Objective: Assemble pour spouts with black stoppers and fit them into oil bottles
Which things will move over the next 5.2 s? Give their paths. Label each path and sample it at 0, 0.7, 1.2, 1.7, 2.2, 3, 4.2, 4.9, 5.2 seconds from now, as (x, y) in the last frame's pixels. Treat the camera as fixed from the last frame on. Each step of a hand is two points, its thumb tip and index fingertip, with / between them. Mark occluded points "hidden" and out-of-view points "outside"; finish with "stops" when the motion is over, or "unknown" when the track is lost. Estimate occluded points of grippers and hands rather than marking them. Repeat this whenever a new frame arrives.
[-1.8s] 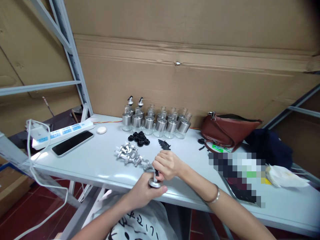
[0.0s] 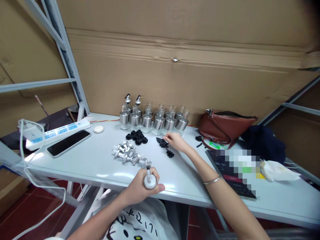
silver pour spout: (150, 180) (147, 177) (150, 178) (147, 175) (145, 173) (145, 174) (158, 205) (154, 183) (153, 180)
black spout lever: (165, 140) (164, 159) (165, 141) hidden hidden hidden hidden hidden hidden
small black spout cap: (149, 167) (145, 164) (149, 166) (146, 161) (158, 139) (171, 149) hidden hidden hidden
left hand: (165, 186)/(154, 184) (163, 182)/(152, 181) (166, 187)/(155, 186) (160, 181)/(145, 188) (159, 181)/(148, 186) (159, 180)/(149, 184) (171, 226)/(150, 211) (141, 181)/(140, 185) (140, 177)/(140, 180)
right hand: (164, 137)/(169, 141) (163, 155)/(162, 154) (164, 139)/(163, 141) (145, 158)/(150, 166) (157, 142)/(161, 150) (173, 151)/(172, 151) (159, 209)/(169, 207) (156, 181)/(167, 195) (157, 170)/(167, 194)

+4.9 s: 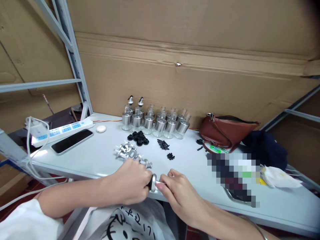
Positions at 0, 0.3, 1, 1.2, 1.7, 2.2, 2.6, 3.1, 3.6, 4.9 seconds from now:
silver pour spout: (154, 183) (154, 181) (162, 183) (154, 154) (147, 154) (142, 155) hidden hidden hidden hidden
black ribbed stopper: (150, 183) (149, 180) (117, 136) (122, 130) (129, 134) (129, 133) hidden hidden hidden hidden
glass oil bottle with steel sleeve: (140, 113) (140, 113) (140, 113) (140, 113) (140, 113) (140, 113) (140, 113) (139, 114) (142, 101) (149, 189)
silver pour spout: (141, 103) (141, 103) (141, 103) (141, 103) (141, 103) (141, 103) (142, 99) (145, 92) (148, 86) (162, 138)
black spout lever: (142, 99) (142, 99) (142, 99) (142, 99) (142, 99) (142, 99) (144, 94) (148, 88) (151, 82) hidden
left hand: (142, 181)/(141, 186) (141, 177)/(141, 180) (112, 140)/(114, 143) (116, 130)/(120, 128) (125, 130)/(129, 129) (122, 132)/(128, 132) (122, 136)/(131, 135) (124, 135)/(130, 135) (125, 133)/(129, 133) (137, 204)/(165, 192)
right hand: (157, 181)/(167, 196) (158, 171)/(167, 195) (162, 185)/(163, 190) (157, 159)/(155, 161) (147, 154)/(151, 162) (148, 134)/(147, 134) (133, 97)/(134, 96) (137, 101)/(137, 101) (151, 84)/(147, 79) (152, 144)/(161, 141)

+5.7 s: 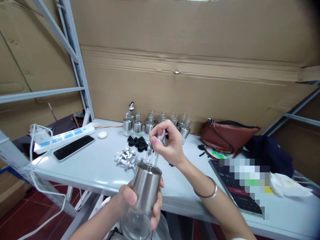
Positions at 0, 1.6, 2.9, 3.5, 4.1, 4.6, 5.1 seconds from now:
glass oil bottle with steel sleeve: (145, 191) hidden (137, 124) (141, 122) stops
silver pour spout: (160, 139) hidden (141, 114) (149, 178) (157, 185) (155, 193) (154, 189)
black ribbed stopper: (155, 145) hidden (136, 115) (146, 180) (148, 189) (151, 196) (150, 193)
black spout lever: hidden hidden hidden hidden (164, 187) (160, 185) (159, 183)
left hand: (130, 202)/(160, 186) (88, 146)/(87, 165) (92, 152)/(96, 169) (150, 181)/(150, 173) (167, 204)/(159, 180) (164, 201)/(155, 195) (162, 195)/(156, 192)

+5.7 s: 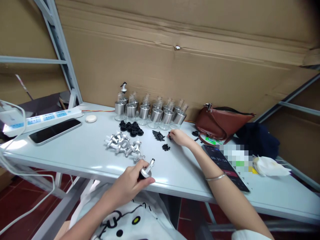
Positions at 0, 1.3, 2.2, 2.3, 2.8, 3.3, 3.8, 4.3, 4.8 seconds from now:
silver pour spout: (146, 171) (142, 166) (143, 162) (143, 162) (143, 162) (143, 162) (143, 161) (140, 156) (139, 152)
black ribbed stopper: (142, 176) hidden hidden hidden hidden hidden hidden (139, 163) (140, 158)
small black spout cap: (153, 160) (148, 156) (157, 136) (160, 133) (170, 144) (166, 145) hidden hidden hidden
left hand: (152, 176)/(149, 172) (141, 165)/(145, 170) (144, 164)/(146, 161) (145, 164)/(147, 161) (145, 164)/(147, 162) (145, 164)/(146, 162) (144, 164)/(145, 159) (144, 161)/(142, 152) (138, 158)/(137, 143)
right hand: (170, 134)/(169, 137) (150, 154)/(150, 160) (158, 139)/(157, 136) (161, 135)/(159, 134) (174, 145)/(171, 145) (173, 148)/(166, 146) (171, 143)/(165, 143) (144, 165)/(141, 149) (141, 161)/(144, 154)

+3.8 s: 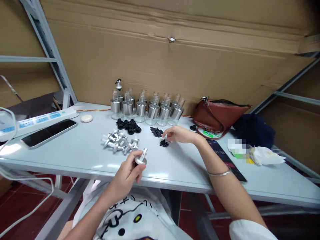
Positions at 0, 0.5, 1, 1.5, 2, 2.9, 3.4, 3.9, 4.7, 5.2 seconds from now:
silver pour spout: (142, 159) (138, 154) (137, 150) (135, 148) (135, 150) (144, 156) (143, 155) (140, 154) (107, 141) (117, 143)
black ribbed stopper: hidden (136, 160) (137, 156) (139, 149) (143, 150) (148, 153) (147, 153) (145, 154) (152, 116) (139, 124)
left hand: (143, 162)/(143, 157) (142, 158)/(140, 149) (135, 156)/(134, 141) (139, 156)/(144, 149) (135, 156)/(143, 160) (143, 161)/(142, 157) (141, 161)/(144, 158) (136, 156)/(136, 154) (98, 142)/(104, 155) (114, 145)/(113, 142)
right hand: (169, 139)/(163, 139) (142, 162)/(138, 147) (139, 158)/(142, 151) (142, 155)/(138, 146) (144, 154)/(149, 154) (146, 149)/(156, 157) (146, 152)/(157, 156) (144, 155)/(153, 158) (153, 123)/(146, 119) (144, 125)/(139, 123)

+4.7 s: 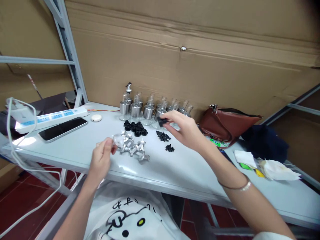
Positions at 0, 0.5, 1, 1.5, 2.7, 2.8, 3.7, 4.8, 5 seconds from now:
silver pour spout: (117, 141) (126, 143) (113, 139) hidden hidden hidden hidden hidden hidden
black ribbed stopper: (163, 121) (146, 127) (147, 127) (147, 127) hidden hidden hidden hidden hidden
glass oil bottle with steel sleeve: (129, 101) (129, 101) (129, 101) (129, 101) (129, 101) (129, 101) (145, 81) (148, 155) (141, 152)
silver pour spout with black stopper and lever: (129, 89) (129, 89) (129, 89) (129, 89) (126, 87) (125, 87) (166, 38) (162, 116) (160, 115)
pile of silver pour spouts: (131, 146) (131, 146) (130, 145) (126, 145) (125, 147) (126, 147) (120, 146) stops
left hand: (110, 141)/(113, 154) (124, 145)/(122, 143) (113, 142)/(111, 141) (121, 144)/(121, 134) (125, 151)/(120, 133) (124, 151)/(120, 134) (107, 144)/(90, 127) (137, 175)/(152, 166) (121, 160)/(149, 166)
right hand: (163, 127)/(156, 123) (151, 128)/(146, 126) (137, 151)/(136, 131) (126, 169)/(126, 136) (121, 83)/(124, 82) (120, 85)/(124, 86) (166, 27)/(163, 14) (158, 95)/(165, 97) (157, 96)/(164, 98)

